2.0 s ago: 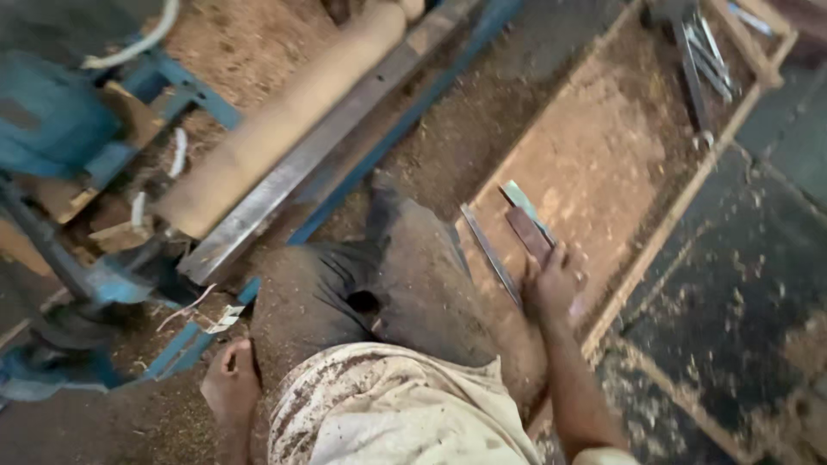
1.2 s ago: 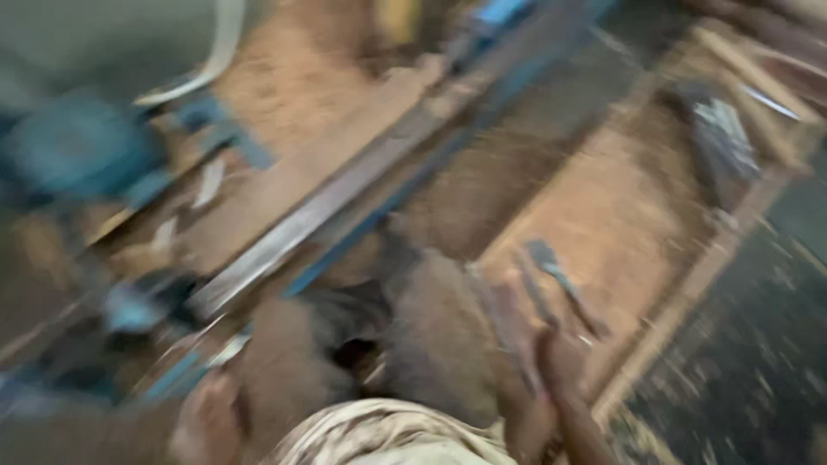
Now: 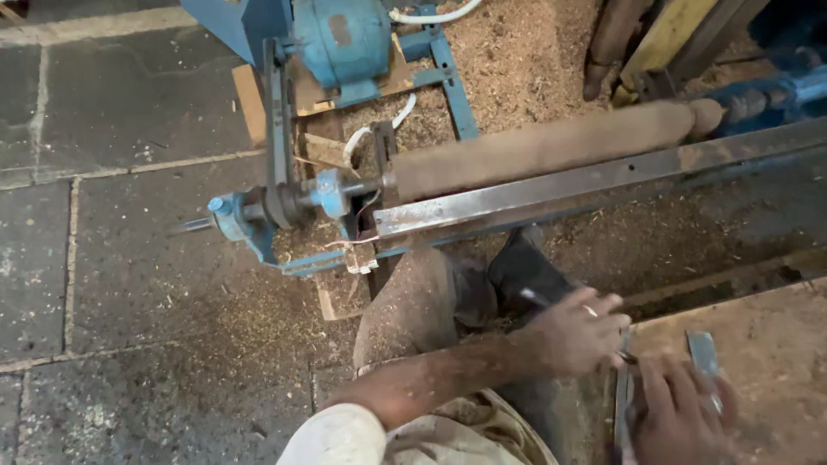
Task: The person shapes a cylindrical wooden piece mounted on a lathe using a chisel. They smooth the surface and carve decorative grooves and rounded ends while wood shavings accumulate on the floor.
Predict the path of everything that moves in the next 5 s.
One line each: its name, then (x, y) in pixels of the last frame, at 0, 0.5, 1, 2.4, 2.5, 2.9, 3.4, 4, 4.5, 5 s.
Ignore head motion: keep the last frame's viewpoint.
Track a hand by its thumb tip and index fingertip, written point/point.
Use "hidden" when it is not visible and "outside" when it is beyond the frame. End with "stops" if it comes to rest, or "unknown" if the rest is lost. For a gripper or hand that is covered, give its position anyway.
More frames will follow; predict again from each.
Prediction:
long narrow steel chisel: (628, 355) (499, 286) (580, 317) (501, 269) (502, 270) (501, 269) (500, 267) (500, 270) (505, 264) (493, 267)
left hand: (609, 364)/(621, 339) (488, 292)/(483, 284) (555, 315)/(574, 285) (480, 229)/(505, 214) (479, 229)/(507, 213) (481, 230)/(507, 212) (484, 229)/(507, 212) (482, 229)/(504, 210) stops
right hand: (643, 387)/(655, 368) (500, 325)/(492, 330) (578, 336)/(565, 323) (501, 301)/(501, 280) (502, 301)/(502, 281) (502, 301)/(501, 278) (501, 299)/(500, 276) (504, 298)/(502, 273) (516, 294)/(511, 271) (491, 298)/(492, 277)

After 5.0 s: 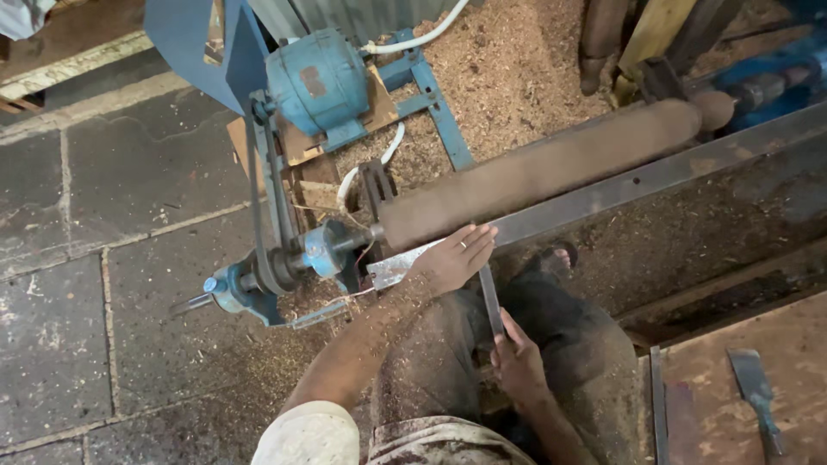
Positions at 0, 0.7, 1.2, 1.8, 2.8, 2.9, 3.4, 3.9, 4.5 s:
right hand: (496, 337)/(496, 312) (498, 338)/(497, 312) (503, 334)/(502, 307) (519, 328)/(513, 300) (503, 328)/(501, 302) (500, 330)/(498, 304) (488, 335)/(491, 308) (491, 332)/(492, 305) (506, 324)/(501, 296)

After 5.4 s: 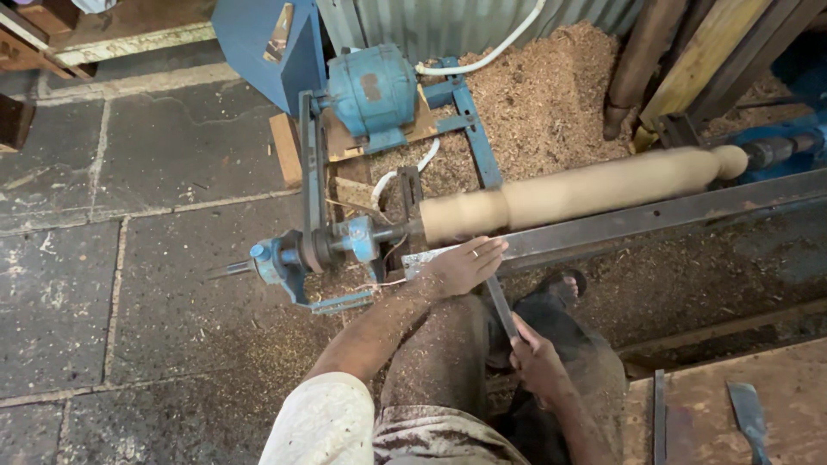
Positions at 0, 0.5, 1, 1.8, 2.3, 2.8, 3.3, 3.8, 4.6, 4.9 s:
long narrow steel chisel: (501, 307) (487, 310) (482, 309) (481, 306) (484, 299) (466, 312) (477, 306) (467, 311) (481, 305) (480, 309)
left hand: (481, 274)/(499, 254) (466, 274)/(484, 255) (460, 274)/(475, 256) (456, 273)/(469, 253) (455, 272)/(466, 249) (455, 273)/(472, 255) stops
right hand: (513, 341)/(508, 316) (499, 342)/(494, 316) (494, 341)/(488, 315) (497, 337)/(491, 311) (503, 326)/(495, 302) (470, 344)/(474, 321) (491, 337)/(488, 313) (473, 344)/(476, 321) (496, 336)/(491, 311) (491, 339)/(488, 316)

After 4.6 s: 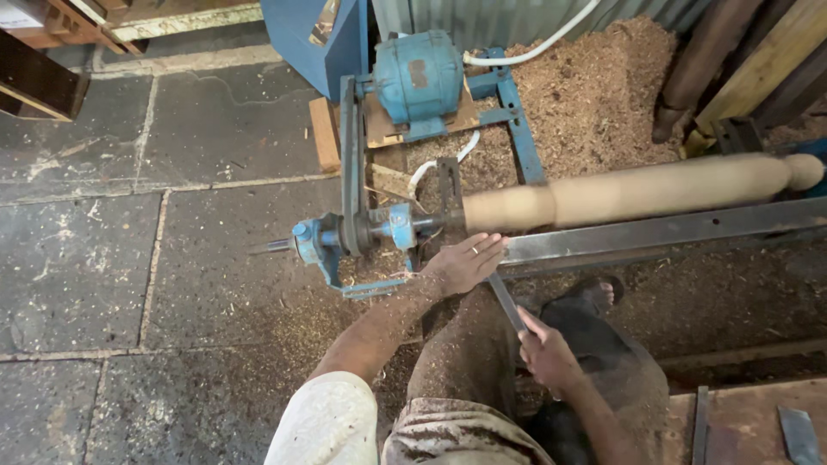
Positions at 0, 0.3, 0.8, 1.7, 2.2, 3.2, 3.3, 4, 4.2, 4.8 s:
left hand: (485, 266)/(501, 248) (486, 269)/(504, 249) (488, 268)/(512, 251) (483, 267)/(505, 250) (487, 268)/(509, 251) (497, 268)/(521, 250) (497, 268)/(520, 250) (501, 265)/(523, 245) stops
right hand: (520, 335)/(515, 309) (514, 337)/(512, 313) (487, 342)/(495, 318) (520, 335)/(517, 308) (497, 340)/(501, 315) (515, 341)/(517, 317) (518, 340)/(517, 314) (530, 333)/(527, 308) (522, 339)/(521, 315) (517, 338)/(518, 314)

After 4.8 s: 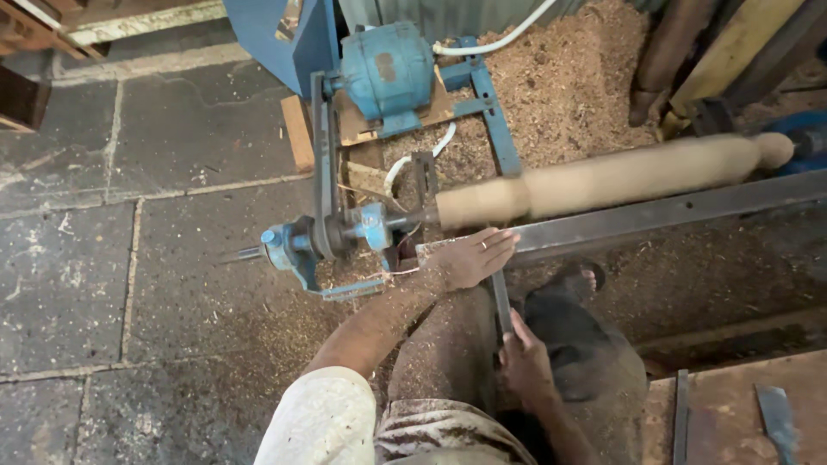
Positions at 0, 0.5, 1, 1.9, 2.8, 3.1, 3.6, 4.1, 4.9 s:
long narrow steel chisel: (503, 305) (510, 299) (502, 306) (524, 301) (519, 298) (514, 297) (538, 295) (517, 297) (456, 322)
left hand: (488, 268)/(511, 246) (486, 266)/(504, 243) (487, 268)/(508, 245) (510, 263)/(529, 244) (511, 260)/(532, 240) (512, 259)/(533, 239) (511, 260)/(529, 239) (510, 261)/(531, 239) (465, 373)/(462, 332)
right hand: (505, 336)/(506, 312) (524, 331)/(517, 305) (510, 338)/(507, 314) (528, 334)/(525, 309) (520, 332)/(521, 308) (509, 332)/(515, 308) (550, 325)/(541, 301) (514, 328)/(518, 306) (486, 359)/(484, 333)

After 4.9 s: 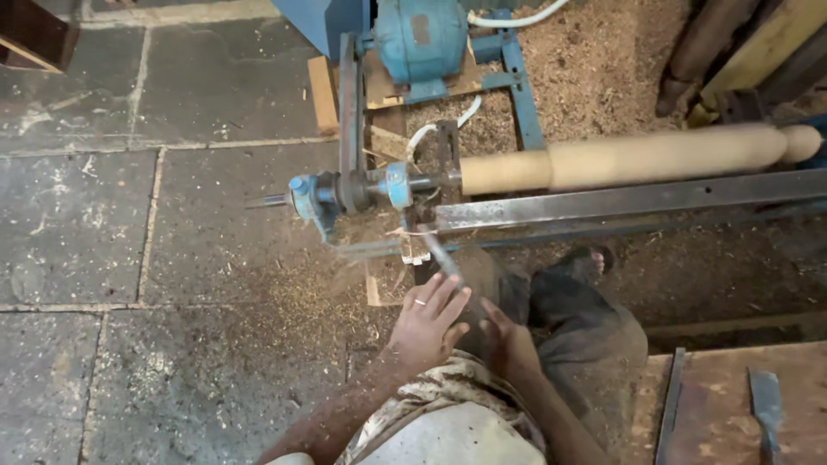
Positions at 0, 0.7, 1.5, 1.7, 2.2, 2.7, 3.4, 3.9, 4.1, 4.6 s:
long narrow steel chisel: (460, 283) (540, 267) (531, 263) (532, 263) (540, 262) (530, 266) (519, 267) stops
left hand: (468, 327)/(467, 288) (530, 285)/(529, 276) (522, 230)/(552, 210) (522, 232)/(547, 212) (518, 232)/(533, 209) (514, 233)/(536, 212) (515, 233)/(540, 212) (499, 236)/(520, 214) stops
right hand: (487, 320)/(486, 297) (531, 315)/(529, 310) (524, 292)/(534, 271) (526, 295)/(533, 273) (548, 294)/(547, 269) (531, 299)/(533, 275) (509, 294)/(520, 275) (522, 300)/(525, 276) (531, 298)/(531, 274) (520, 302)/(521, 277)

